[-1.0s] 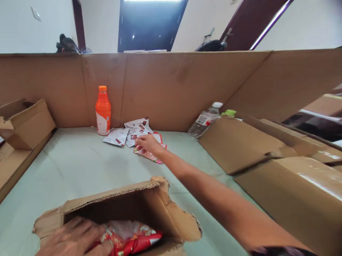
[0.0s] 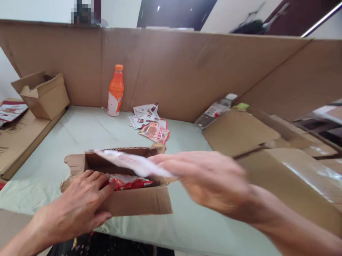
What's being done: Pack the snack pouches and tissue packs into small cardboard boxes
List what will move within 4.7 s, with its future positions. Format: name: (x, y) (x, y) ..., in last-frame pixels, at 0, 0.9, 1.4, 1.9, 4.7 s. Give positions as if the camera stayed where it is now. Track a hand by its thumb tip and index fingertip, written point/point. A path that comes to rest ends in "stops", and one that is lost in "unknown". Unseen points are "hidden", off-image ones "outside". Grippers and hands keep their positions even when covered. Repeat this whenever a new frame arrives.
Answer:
long cardboard box: (122, 181) (125, 180) (127, 180) (127, 177) (128, 176)
white Super Meal pouch: (134, 164) (119, 171) stops
white Super Meal pouch: (140, 121) (143, 117) (172, 86) (130, 159) (120, 159)
right hand: (162, 171)/(149, 179) (152, 114)/(155, 114) (189, 84)/(194, 84) (151, 164)/(137, 175) (175, 166)/(168, 157)

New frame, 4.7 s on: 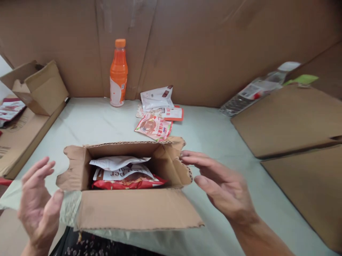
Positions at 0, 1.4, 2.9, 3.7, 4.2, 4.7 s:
long cardboard box: (128, 183) (127, 177) (297, 112) (240, 123) stops
small cardboard box: (38, 87) (38, 87) (38, 87) (38, 87) (38, 87) (61, 111)
left hand: (62, 186)/(51, 164) (90, 174)/(85, 154) unknown
right hand: (189, 175)/(180, 162) (179, 172)/(157, 159) (255, 126)/(278, 116) (168, 169)/(151, 155) unknown

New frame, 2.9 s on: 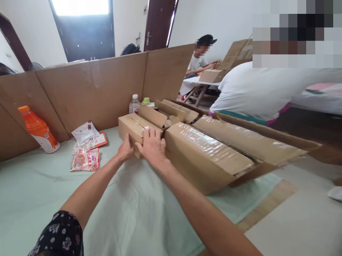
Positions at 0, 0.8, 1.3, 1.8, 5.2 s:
long cardboard box: (139, 132) (121, 147) stops
orange and beige Three Squirrels pouch: (92, 143) (92, 143) (92, 143) (92, 143) (141, 239)
right hand: (138, 142)/(143, 133) (94, 209)/(82, 200) unknown

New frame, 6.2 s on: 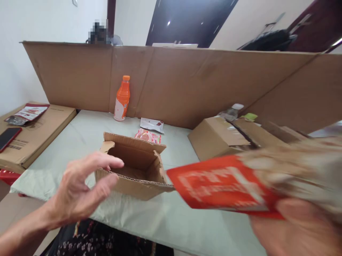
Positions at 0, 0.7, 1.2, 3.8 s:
orange and beige Three Squirrels pouch: (256, 181) (169, 197) outside hidden
left hand: (117, 179)/(126, 172) (145, 165)/(132, 172) (203, 238)/(189, 232) (100, 174)/(99, 183)
right hand: (263, 193)/(265, 168) (174, 214)/(158, 184) (239, 250)/(212, 185) unknown

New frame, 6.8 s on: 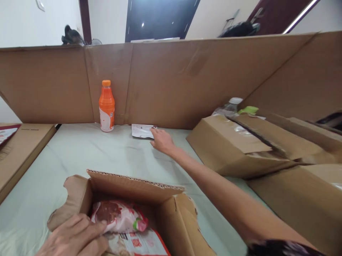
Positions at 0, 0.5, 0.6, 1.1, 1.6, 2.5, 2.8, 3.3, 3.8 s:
small cardboard box: (138, 255) (141, 241) (137, 253) outside outside outside outside (192, 255) outside
white Super Meal pouch: (143, 132) (171, 117) (200, 110) (122, 207) (112, 210) (130, 215) stops
right hand: (153, 140)/(150, 132) (161, 130)/(157, 130) (183, 134)/(179, 132) (142, 207)/(142, 211) (134, 213)/(134, 211) (192, 236)/(168, 192) outside/(157, 231) outside/(182, 231) outside

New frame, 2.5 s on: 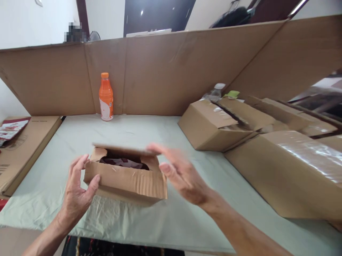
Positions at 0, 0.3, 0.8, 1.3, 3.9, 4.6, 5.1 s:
small cardboard box: (127, 176) (130, 173) (158, 172) (299, 176) (282, 160) (311, 162) (285, 162)
white Super Meal pouch: (124, 164) (124, 164) (124, 164) (124, 164) (124, 164) (124, 164) (255, 139)
left hand: (95, 174)/(89, 156) (98, 172)/(104, 164) (115, 179)/(122, 158) (217, 165)/(215, 140) (174, 227)/(186, 214) (242, 161)/(284, 153) (231, 160)/(254, 164)
right hand: (161, 167)/(150, 148) (150, 203)/(143, 175) (168, 199)/(160, 175) (280, 195)/(305, 178) (240, 215)/(231, 202) (327, 173)/(290, 163) (258, 151)/(263, 151)

